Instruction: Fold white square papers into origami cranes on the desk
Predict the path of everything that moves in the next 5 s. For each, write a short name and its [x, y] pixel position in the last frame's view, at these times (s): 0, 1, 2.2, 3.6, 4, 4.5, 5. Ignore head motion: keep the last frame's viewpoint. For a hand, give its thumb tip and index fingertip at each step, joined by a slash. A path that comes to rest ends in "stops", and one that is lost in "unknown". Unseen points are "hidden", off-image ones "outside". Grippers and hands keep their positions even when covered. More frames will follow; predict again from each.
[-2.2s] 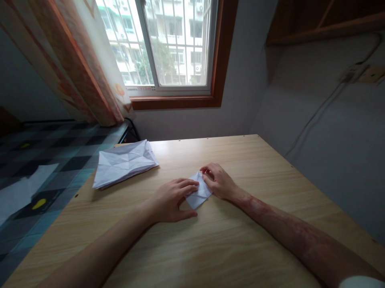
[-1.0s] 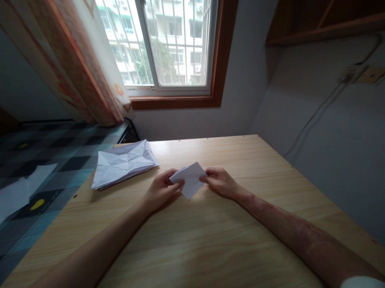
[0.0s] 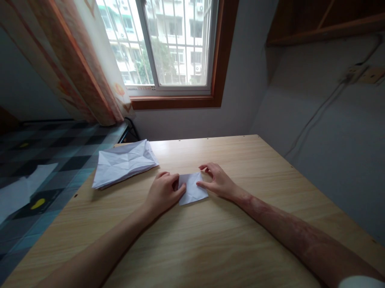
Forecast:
left hand: [185, 184]/[175, 191] [191, 207]/[193, 193] [190, 189]/[196, 184] [189, 197]/[197, 181] [191, 201]/[197, 181] [186, 190]/[190, 190] [191, 193]/[193, 194]
right hand: [198, 183]/[199, 170] [201, 178]/[200, 173] [203, 179]/[201, 169] [198, 202]/[194, 191] [196, 201]/[195, 195] [197, 187]/[193, 185] [197, 191]/[194, 195]

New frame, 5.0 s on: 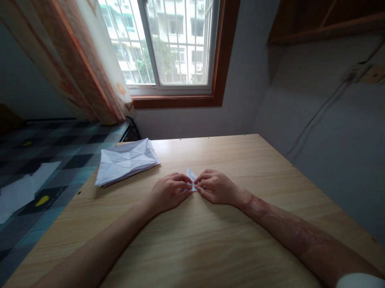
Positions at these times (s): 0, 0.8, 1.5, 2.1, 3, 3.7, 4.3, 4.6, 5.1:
white folded origami paper: [192, 182] [195, 180] [195, 185] [198, 187] [195, 182] [196, 181] [196, 181] [195, 182] [197, 184]
left hand: [192, 191]/[194, 192] [190, 186]/[190, 187] [198, 196]/[191, 186] [193, 189]/[190, 194] [184, 187]/[193, 175] [185, 187]/[194, 176] [185, 187]/[194, 178] stops
right hand: [198, 189]/[195, 194] [199, 195]/[194, 199] [203, 182]/[197, 181] [201, 180]/[206, 185] [202, 178]/[199, 172] stops

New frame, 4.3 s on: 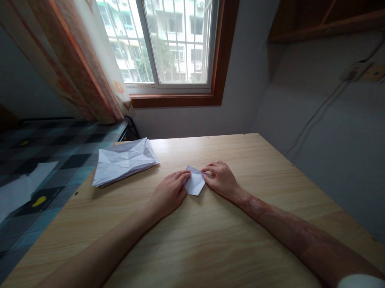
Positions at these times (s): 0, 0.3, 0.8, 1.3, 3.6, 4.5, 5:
white folded origami paper: [195, 181] [195, 182] [196, 184] [197, 185] [189, 195] [183, 196] [188, 192]
right hand: [203, 175]/[201, 174] [203, 175]/[200, 175] [204, 176]/[201, 173] [205, 176]/[204, 179] [197, 190]/[200, 188] [194, 199]/[193, 199] [199, 180]/[199, 181]

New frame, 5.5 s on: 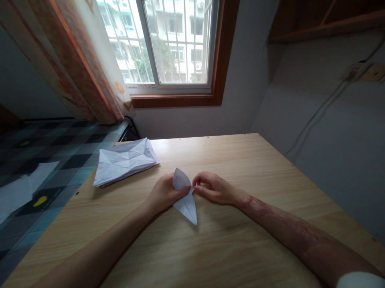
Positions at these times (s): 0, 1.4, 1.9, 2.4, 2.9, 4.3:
white folded origami paper: [185, 197] [191, 190] [194, 191] [196, 189] [194, 176] [198, 182]
left hand: [191, 187]/[186, 189] [189, 181]/[189, 184] [185, 183]/[190, 184] [187, 194]/[191, 188] [180, 177]/[181, 180] [188, 186]/[195, 187]
right hand: [194, 190]/[194, 189] [199, 183]/[200, 182] [203, 189]/[191, 183] [201, 187]/[190, 182] [199, 182]/[196, 178] [205, 176]/[203, 175]

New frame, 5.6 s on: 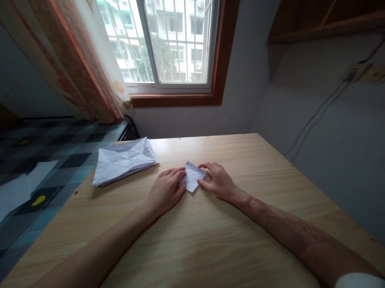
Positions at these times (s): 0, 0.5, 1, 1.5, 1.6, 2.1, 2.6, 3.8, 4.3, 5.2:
white folded origami paper: [192, 177] [194, 180] [187, 179] [182, 174] [183, 174] [181, 178] [181, 177] [185, 185] [184, 181] [183, 180]
left hand: [185, 183]/[189, 176] [191, 188]/[193, 177] [186, 187]/[191, 173] [182, 175]/[182, 173] [182, 174]/[180, 172] [180, 173]/[175, 173] [179, 170]/[178, 170] [177, 197]/[184, 174] [182, 181]/[178, 179] unknown
right hand: [199, 180]/[198, 169] [202, 174]/[200, 169] [198, 186]/[192, 176] [193, 200]/[185, 187] [193, 202]/[184, 187] [192, 207]/[184, 189] [191, 210]/[180, 182] [191, 205]/[181, 188] [191, 209]/[180, 184] [194, 194]/[189, 167]

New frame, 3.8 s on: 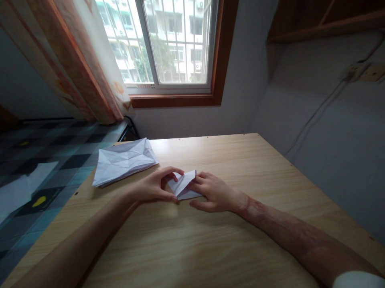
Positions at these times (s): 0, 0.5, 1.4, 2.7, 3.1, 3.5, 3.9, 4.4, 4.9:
white folded origami paper: [185, 186] [184, 182] [183, 180] [182, 181] [186, 189] [187, 196] [186, 196] [187, 197] [184, 194]
left hand: [177, 198]/[184, 175] [182, 181]/[178, 179] unknown
right hand: [190, 206]/[181, 188] [191, 209]/[180, 185] [194, 194]/[189, 167] [191, 202]/[182, 186] [193, 196]/[191, 184] [192, 188]/[196, 190] [194, 188]/[192, 187] [197, 196]/[188, 185] [192, 198]/[187, 187]

